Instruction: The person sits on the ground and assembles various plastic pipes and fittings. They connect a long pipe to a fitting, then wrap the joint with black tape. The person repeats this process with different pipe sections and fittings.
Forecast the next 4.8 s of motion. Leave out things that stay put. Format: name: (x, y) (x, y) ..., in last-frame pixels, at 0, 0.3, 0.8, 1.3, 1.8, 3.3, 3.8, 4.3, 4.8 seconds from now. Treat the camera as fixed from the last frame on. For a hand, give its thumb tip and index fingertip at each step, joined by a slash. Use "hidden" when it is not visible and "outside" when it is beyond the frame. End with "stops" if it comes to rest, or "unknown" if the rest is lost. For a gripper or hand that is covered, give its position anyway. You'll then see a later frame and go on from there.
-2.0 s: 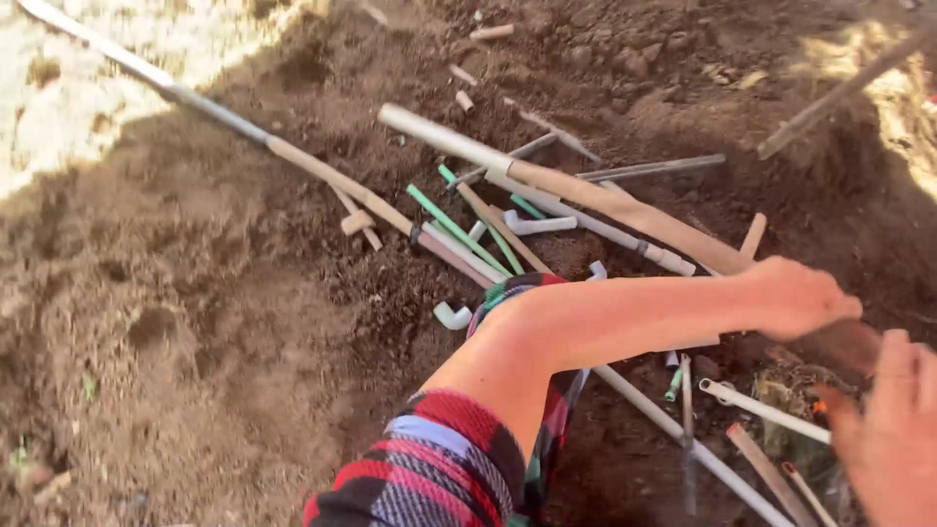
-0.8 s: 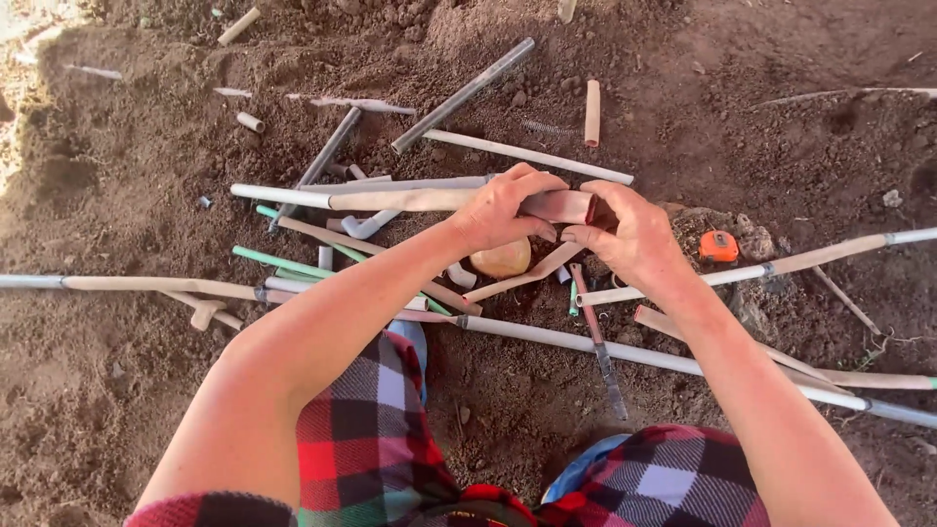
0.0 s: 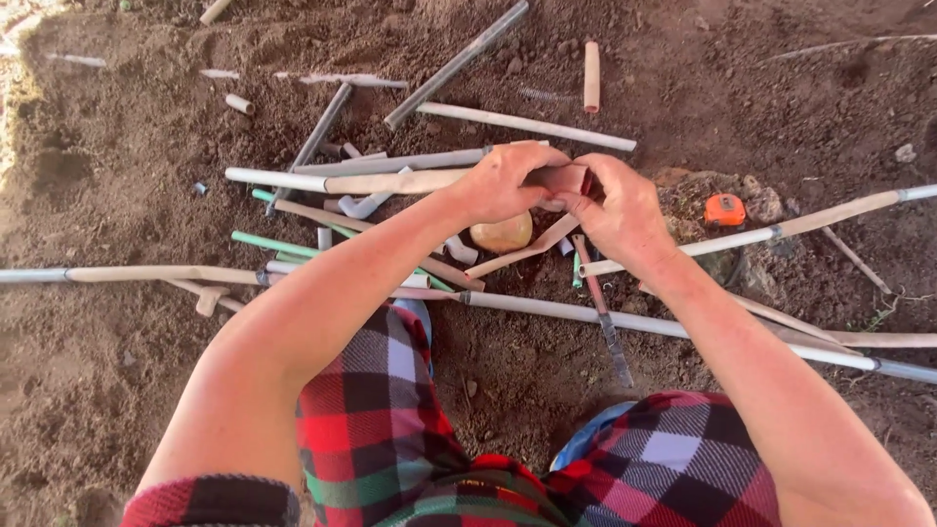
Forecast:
tan hose with white pipe end: (410, 181) (411, 183) (415, 178) (447, 193) (444, 206) (417, 185) (397, 176) stops
long gray pipe with taped hose extension: (783, 230) (783, 230) (783, 230) (783, 230) (847, 213) outside outside outside outside
left hand: (549, 197)/(567, 162) (550, 191)/(567, 169) (563, 181)/(571, 168) (566, 225)/(580, 198) (586, 245)/(598, 220) (579, 197)/(587, 161) (561, 181)/(565, 146) (559, 189)/(564, 151) (553, 186)/(560, 147)
right hand: (540, 196)/(566, 161) (553, 186)/(567, 171) (584, 193)/(578, 177) (688, 251)/(680, 276) (752, 228)/(736, 234) (816, 107)/(829, 123) (779, 118)/(793, 128) (733, 132)/(755, 134) (705, 141)/(718, 150)

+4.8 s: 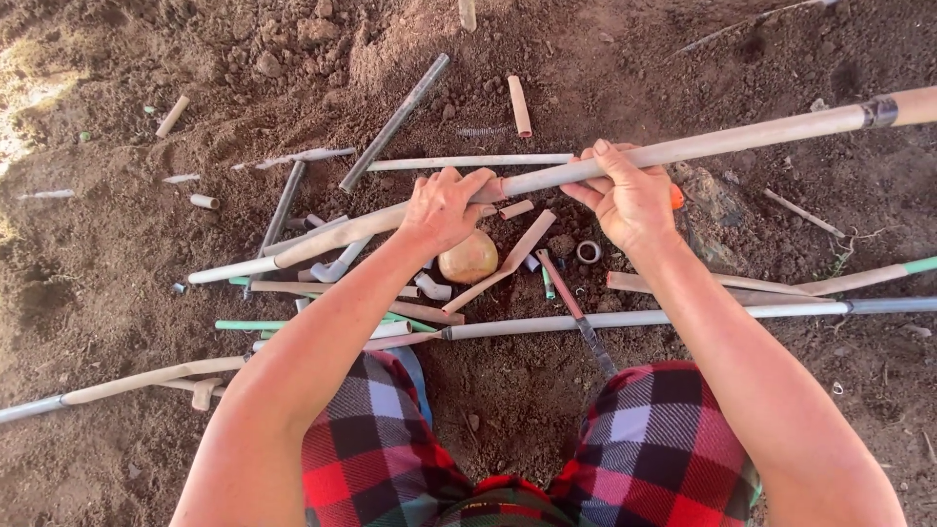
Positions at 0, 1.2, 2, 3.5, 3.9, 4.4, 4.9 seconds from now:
tan hose with white pipe end: (351, 231) (336, 232) (312, 233) (312, 216) (323, 220) (324, 224) (332, 237)
long gray pipe with taped hose extension: (878, 111) (834, 131) (754, 155) (706, 238) (737, 246) (730, 242) (688, 229)
left hand: (492, 212)/(489, 177) (416, 229)/(413, 214) (398, 207)/(408, 209) (432, 234)/(426, 226) (436, 215)/(425, 236) (442, 228)/(435, 236) (434, 247)/(445, 233)
right hand: (598, 147)/(611, 152) (588, 154)/(596, 170) (577, 168)/(573, 184) (504, 248)/(502, 221) (515, 246)/(512, 223) (511, 241)/(523, 237) (526, 242)/(519, 226)

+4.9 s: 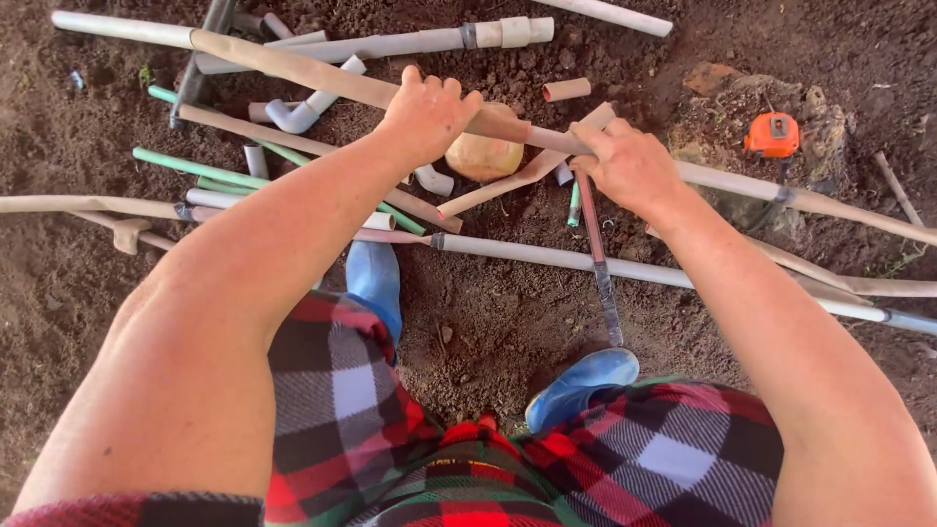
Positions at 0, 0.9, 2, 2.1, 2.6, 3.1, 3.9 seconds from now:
long gray pipe with taped hose extension: (785, 195) (754, 187) stops
black tape roll: (635, 173) (635, 173) (635, 173) (635, 173) (635, 173) (626, 190) (445, 171)
short flattened tan hose piece: (527, 176) (534, 167) (427, 170) stops
left hand: (441, 129)/(463, 110) (386, 127)/(379, 103) (362, 174)/(362, 170) (366, 173)/(367, 168) (393, 177)/(396, 174) (400, 181)/(402, 177) (442, 191)/(439, 179)
right hand: (571, 159)/(569, 130) (513, 189)/(506, 177) (592, 219)/(598, 207) (597, 214)/(600, 202) (604, 191)/(613, 184) (619, 189)/(629, 187) (461, 185)/(456, 186)

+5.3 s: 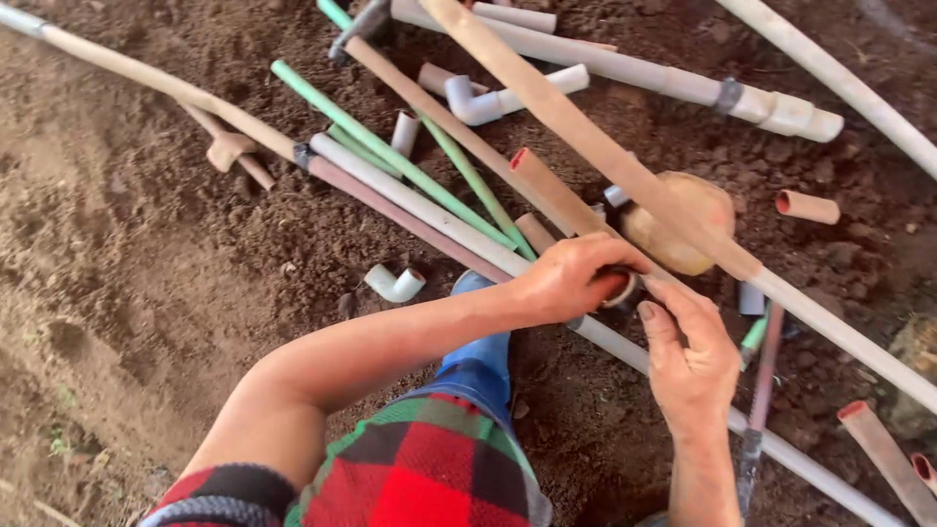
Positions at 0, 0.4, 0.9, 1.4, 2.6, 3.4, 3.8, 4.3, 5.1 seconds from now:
long gray pipe with taped hose extension: (900, 375) (900, 375) (900, 375) (900, 375) (900, 375) (900, 375) (900, 375) (900, 375) outside
black tape roll: (621, 288) (614, 301) (632, 310) (628, 322) (630, 347) (653, 343) (659, 349) (661, 312) (726, 317)
left hand: (620, 278)/(646, 271) (627, 293)/(643, 285) (639, 308)/(653, 296) (634, 317)/(647, 305) (644, 343)/(649, 334) (655, 342)/(655, 336) (658, 328)/(655, 330) (666, 285)/(662, 287) (738, 289)/(744, 270)
right hand: (645, 306)/(651, 282) (643, 303)/(642, 296) (687, 316)/(676, 299) (662, 320)/(655, 310) (673, 319)/(663, 326) (682, 327)/(675, 335) (695, 330)/(678, 335) (756, 311)/(775, 258) (776, 330)/(765, 271)

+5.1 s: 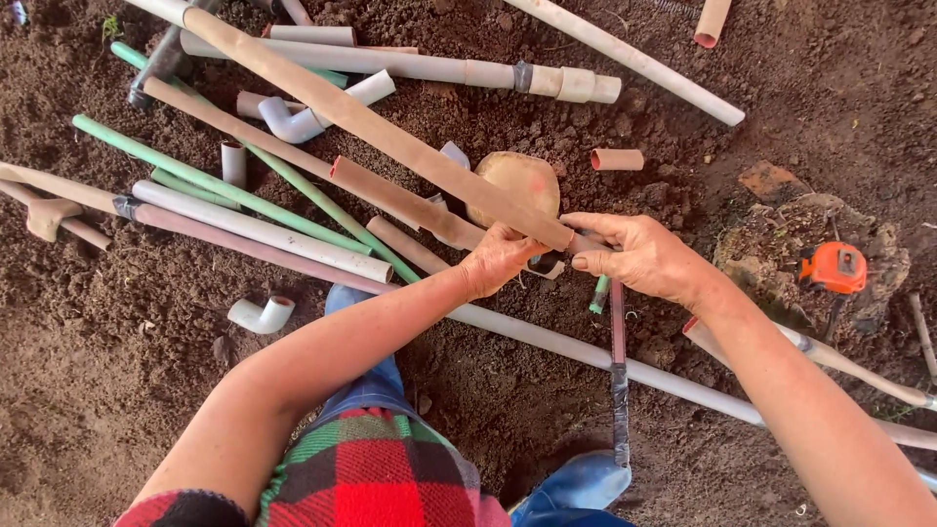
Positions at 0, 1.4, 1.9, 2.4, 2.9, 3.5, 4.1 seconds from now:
tan hose with white pipe end: (305, 86) (315, 91) (327, 87) (332, 96) (351, 109) (351, 103) (359, 82)
long gray pipe with taped hose extension: (805, 344) (784, 339) (783, 340) (769, 340) (767, 347) (782, 352) (829, 353)
black tape roll: (545, 263) (528, 299) (532, 280) (571, 275) (607, 174) (579, 181) (568, 246)
left hand: (556, 237)/(561, 220) (542, 299)/(526, 281) (526, 307)/(524, 293) (563, 299)/(566, 298) (617, 183)/(614, 183) (605, 187)/(597, 194) (553, 284)/(532, 267)
right hand: (567, 263)/(558, 215) (552, 251)/(548, 223) (557, 244)/(557, 213) (552, 254)/(553, 225) (560, 259)/(548, 243) (569, 260)/(580, 224) (603, 262)/(592, 225)

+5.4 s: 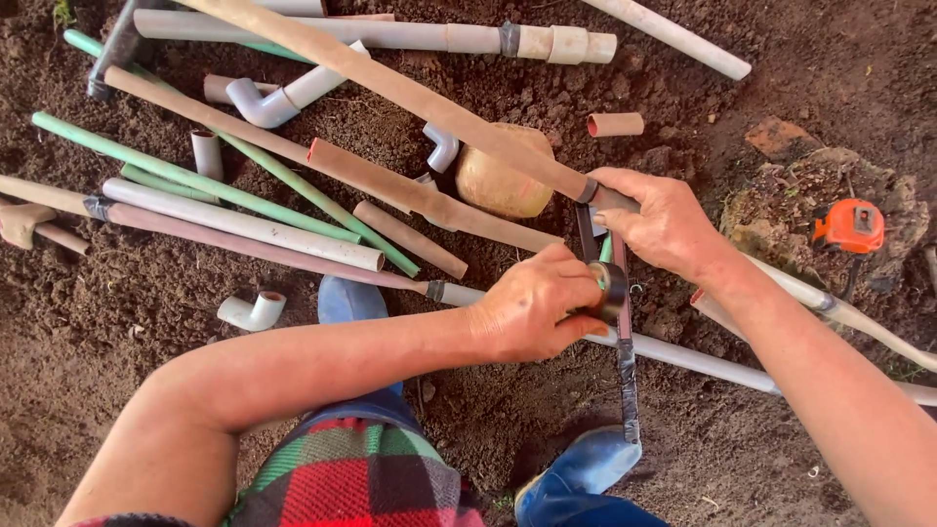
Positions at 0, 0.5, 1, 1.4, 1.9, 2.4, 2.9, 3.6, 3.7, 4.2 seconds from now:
tan hose with white pipe end: (329, 53) (332, 67) (336, 69) (332, 77) (331, 79) (328, 81) (341, 40) (357, 64) (353, 68) (346, 74)
long gray pipe with taped hose extension: (827, 305) (807, 311) (820, 319) (818, 320) (816, 319) (819, 326) (850, 294) (850, 289) (850, 287) (841, 302)
black tape roll: (605, 291) (693, 179) (654, 145) (604, 164) (586, 155) (562, 231) (565, 240) (664, 172) (670, 127) (608, 115)
left hand: (605, 323)/(592, 316) (693, 212)/(669, 225) (689, 132)/(654, 158) (647, 143)/(611, 131) (559, 255)/(537, 221) (587, 246)/(577, 228) (581, 266)/(565, 263) (656, 213)/(632, 228) (672, 161)/(639, 176) (634, 88)/(601, 119)
right hand: (592, 216)/(590, 174) (599, 223)/(601, 215) (617, 237)/(624, 194) (613, 233)/(600, 198) (605, 242)/(604, 192) (596, 248)/(606, 203) (624, 201)/(629, 171) (636, 196)/(635, 201) (630, 201)/(632, 206) (629, 210)/(614, 179)

